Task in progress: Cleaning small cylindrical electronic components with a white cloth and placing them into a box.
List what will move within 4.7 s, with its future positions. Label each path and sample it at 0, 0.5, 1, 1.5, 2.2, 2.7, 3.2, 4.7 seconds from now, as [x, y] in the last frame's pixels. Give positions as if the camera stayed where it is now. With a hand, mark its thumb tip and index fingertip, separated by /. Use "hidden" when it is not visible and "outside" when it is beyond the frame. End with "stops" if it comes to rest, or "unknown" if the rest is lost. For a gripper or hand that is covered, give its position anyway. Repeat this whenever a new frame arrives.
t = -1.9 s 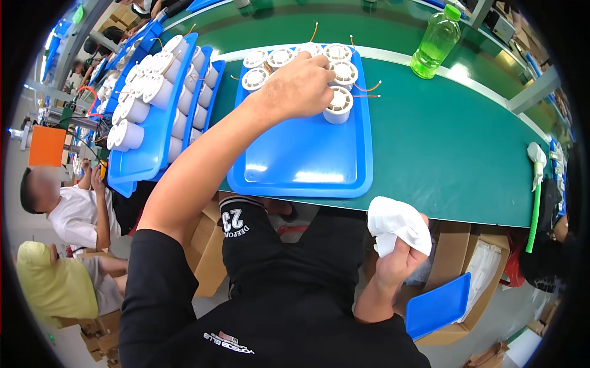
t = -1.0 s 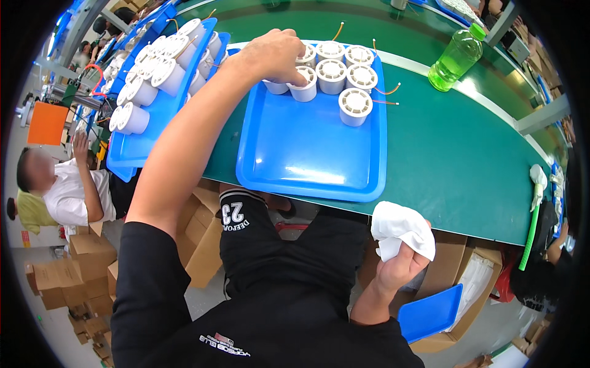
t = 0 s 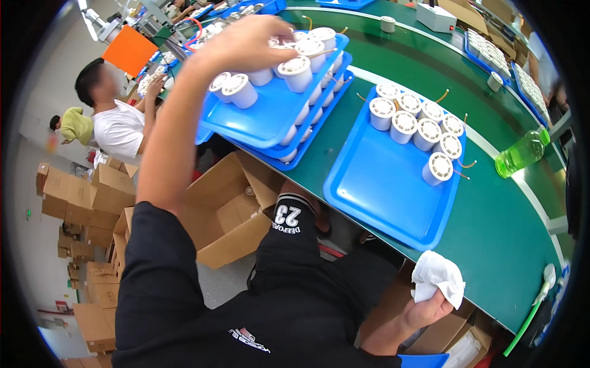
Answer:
white cloth: [437, 277] [417, 266] [408, 257] [293, 252] [324, 257] [320, 263] [325, 261] [318, 269]
white cylindrical component with wire: [240, 91] [235, 92] [228, 77] [285, 211] [301, 270] [317, 232] [319, 232] [297, 287]
left hand: [297, 62]/[294, 46] [232, 90]/[232, 72] [212, 94]/[222, 63] [272, 233]/[273, 187] [283, 277]/[302, 251] [302, 246]/[302, 220] [297, 243]/[302, 226] [284, 286]/[299, 261]
right hand: [442, 286]/[454, 269] [422, 277]/[431, 261] [414, 272]/[425, 251] [302, 254]/[307, 220] [320, 258]/[307, 260] [344, 236]/[314, 230] [309, 264]/[310, 247] [326, 301]/[309, 260]

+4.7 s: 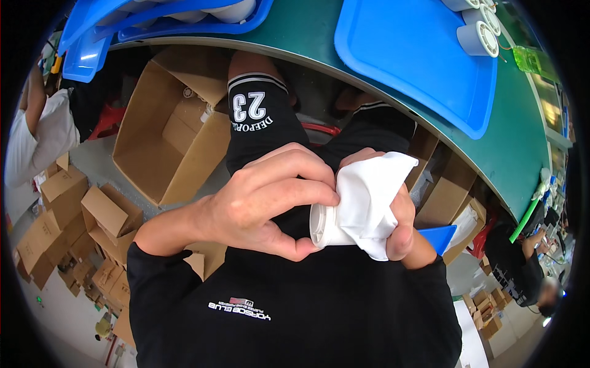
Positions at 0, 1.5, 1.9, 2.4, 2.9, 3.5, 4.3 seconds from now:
white cloth: [372, 199] [357, 230] [376, 154] [382, 126] [390, 160] [469, 155] [383, 174]
white cylindrical component with wire: [332, 225] [352, 182] [352, 198] [373, 172] [371, 111] [389, 136] [387, 135]
left hand: [313, 232]/[336, 196] [317, 203]/[334, 190] [328, 202]/[337, 189] [358, 194]/[346, 168] [357, 145]/[352, 104] [366, 158]/[373, 131] [364, 170]/[367, 160]
right hand: [409, 258]/[343, 181] [352, 231]/[364, 211] [380, 188]/[375, 165] [406, 147]/[372, 133] [400, 146]/[379, 143] [471, 177]/[478, 137] [374, 201]/[384, 186]

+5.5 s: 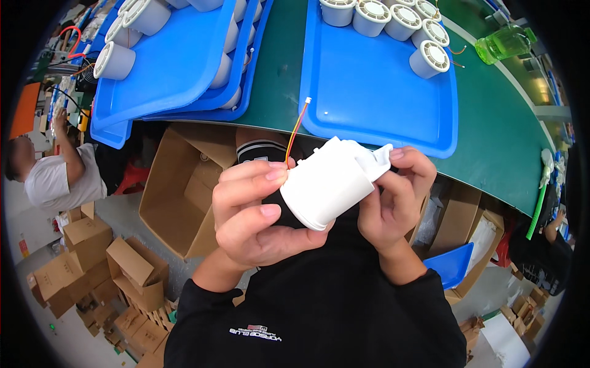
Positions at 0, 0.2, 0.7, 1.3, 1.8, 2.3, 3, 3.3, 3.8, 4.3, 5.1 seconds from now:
white cloth: [373, 160] [374, 176] [373, 196] [337, 177] [325, 189] [375, 165] [372, 225] [350, 223] [383, 180] [356, 198] [308, 209]
white cylindrical component with wire: [325, 183] [324, 176] [311, 178] [300, 148] [310, 157] [331, 184] [332, 187] [331, 182] [327, 182] [328, 182] [140, 191]
left hand: [332, 214]/[275, 203] [333, 208]/[276, 193] [315, 215]/[257, 167] [264, 162]/[292, 132] [269, 171]/[302, 139] [329, 216]/[292, 160] [308, 203]/[308, 214] [306, 206]/[307, 217] [300, 202]/[297, 214] [307, 202]/[299, 215] [180, 197]/[145, 211]
right hand: [357, 180]/[369, 176] [380, 174]/[388, 168] [401, 180]/[396, 166] [353, 168]/[358, 164] [332, 167]/[342, 160] [378, 162]/[389, 159] [379, 207]/[387, 205] [357, 205]/[355, 198] [385, 166]/[392, 160] [360, 188]/[363, 184] [323, 191]/[321, 187]

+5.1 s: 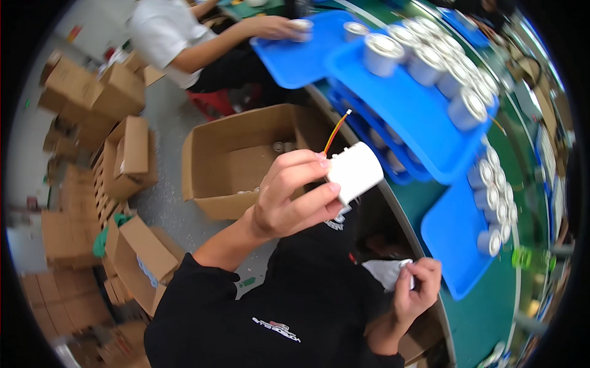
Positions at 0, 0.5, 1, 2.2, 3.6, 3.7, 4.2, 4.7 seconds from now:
white cloth: [387, 272] [348, 254] hidden [348, 250] stops
white cylindrical component with wire: [354, 172] [208, 99] [220, 87] [217, 91] [195, 61] stops
left hand: [335, 193]/[337, 186] [249, 128]/[242, 115] [249, 120]/[242, 106] [244, 115]/[233, 101] [297, 197]/[291, 195] stops
right hand: [403, 269]/[410, 266] [357, 246]/[360, 242] unknown

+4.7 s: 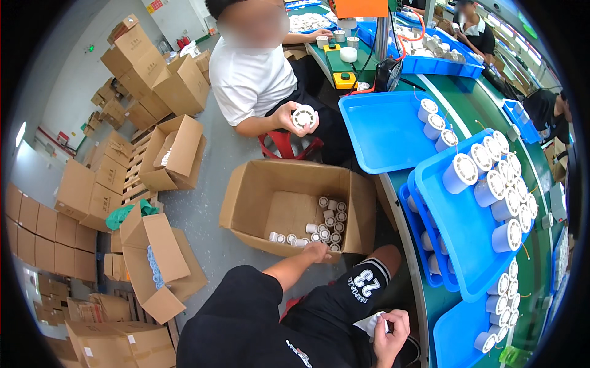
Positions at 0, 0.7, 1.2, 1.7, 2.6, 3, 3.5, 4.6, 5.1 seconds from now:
white cloth: [371, 323] [368, 317] [362, 303] [366, 303] [367, 304] [378, 304] [396, 317] outside outside
white cylindrical component with wire: [304, 118] [304, 118] [304, 118] [304, 118] [305, 145] [366, 240] [400, 305] [465, 343] [465, 343]
left hand: [330, 258]/[326, 252] [330, 260]/[331, 255] [332, 261]/[336, 256] [339, 219]/[335, 217] [324, 155]/[302, 147] [353, 259]/[356, 227] [371, 311]/[392, 294] [490, 364]/[514, 345] unknown
right hand: [379, 319]/[384, 318] [379, 311]/[382, 309] [374, 299]/[377, 296] [376, 300]/[379, 297] [378, 300]/[380, 298] [398, 307]/[404, 305] [384, 314]/[396, 306] outside outside

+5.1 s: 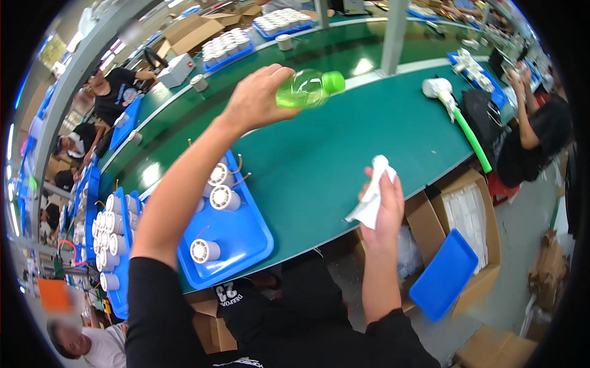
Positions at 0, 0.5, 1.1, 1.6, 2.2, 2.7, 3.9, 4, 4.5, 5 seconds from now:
white cloth: [372, 193] [358, 198] [396, 188] [405, 237] [352, 267] [352, 266] [311, 272] [270, 289] [208, 324] [200, 313]
white cylindrical component with wire: [205, 251] [205, 251] [205, 251] [205, 251] [203, 256] [207, 246] [204, 314] [204, 314] [199, 314] [197, 315]
green plastic bottle: [306, 89] [302, 131] [308, 115] [289, 112] [283, 123] stops
left hand: [299, 105]/[294, 78] [285, 134]/[308, 115] [325, 130]/[307, 107] [301, 124]/[280, 102] [209, 259]/[195, 237] [213, 254]/[197, 231] [220, 323]/[192, 320] [221, 323]/[193, 321] [215, 322]/[189, 324] [213, 322]/[187, 324]
right hand: [389, 175]/[383, 164] [371, 175]/[358, 169] [406, 174]/[402, 168] [408, 237]/[411, 229] [354, 264]/[356, 260] [355, 268]/[355, 264] [314, 267]/[305, 261] [280, 288]/[266, 285] [215, 321]/[195, 318] [206, 308]/[189, 307]

